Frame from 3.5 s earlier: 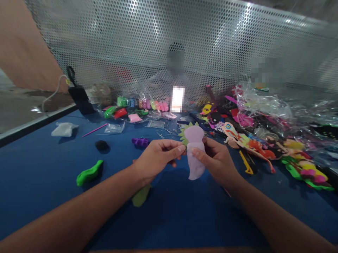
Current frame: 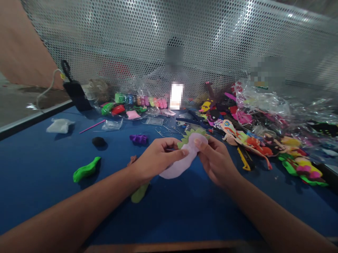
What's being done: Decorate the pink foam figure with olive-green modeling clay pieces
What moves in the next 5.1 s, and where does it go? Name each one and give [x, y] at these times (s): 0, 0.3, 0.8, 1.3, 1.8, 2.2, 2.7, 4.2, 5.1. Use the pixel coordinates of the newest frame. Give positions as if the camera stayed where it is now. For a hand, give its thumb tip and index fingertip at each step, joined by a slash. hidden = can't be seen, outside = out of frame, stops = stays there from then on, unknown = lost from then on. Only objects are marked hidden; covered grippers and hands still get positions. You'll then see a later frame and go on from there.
pink foam figure with olive spikes: [185, 157] [184, 158] [183, 158] [183, 156] [185, 142] [189, 142] [180, 155] [188, 171] [187, 172]
left hand: [191, 151]/[183, 156] [191, 151]/[186, 155] [191, 148]/[187, 153] [190, 148]/[187, 153] [185, 143]/[179, 151] [183, 154]/[187, 144] [188, 150]/[185, 149] [185, 187]/[190, 173] [192, 195]/[197, 163]
right hand: [195, 140]/[195, 141] [191, 146]/[190, 143] [190, 148]/[190, 143] [191, 146]/[189, 143] [192, 144]/[197, 129] [190, 141]/[187, 139] [194, 137]/[187, 134] [191, 165]/[188, 136] [191, 162]/[188, 137]

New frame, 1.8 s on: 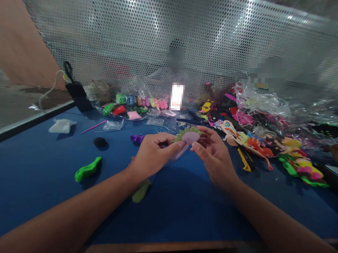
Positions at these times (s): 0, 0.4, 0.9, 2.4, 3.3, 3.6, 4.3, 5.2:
pink foam figure with olive spikes: [185, 143] [189, 142] [180, 156] [188, 172] stops
left hand: [186, 143]/[180, 151] [184, 154]/[187, 144] [189, 150]/[186, 150] [186, 187]/[190, 174] [193, 196]/[198, 164] [189, 194]/[195, 167] [187, 194]/[193, 161] [2, 150]/[55, 151]
right hand: [192, 145]/[197, 129] [191, 141]/[187, 139] [195, 138]/[187, 134] [192, 165]/[189, 137] [192, 163]/[189, 138] [192, 156]/[190, 134] [188, 162]/[186, 137] [200, 133]/[197, 136]

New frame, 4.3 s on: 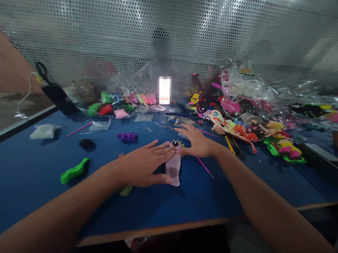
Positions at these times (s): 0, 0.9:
left hand: [172, 184]/[179, 153] outside/[25, 158]
right hand: [176, 154]/[174, 131] [184, 125]/[183, 129]

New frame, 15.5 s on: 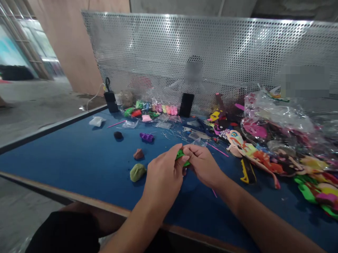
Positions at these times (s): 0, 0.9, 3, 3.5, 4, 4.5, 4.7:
bright green clay lump: [183, 157] [186, 166] [111, 170] [162, 180] [107, 163] [111, 160] [111, 160]
tiny bright green clay piece: hidden hidden hidden hidden [186, 148] [183, 151] [183, 159]
left hand: [182, 154]/[184, 147] [189, 167]/[188, 150] [121, 161]/[122, 163] [170, 168]/[173, 180] [120, 154]/[123, 148] [115, 155]/[110, 143] [164, 173]/[165, 158]

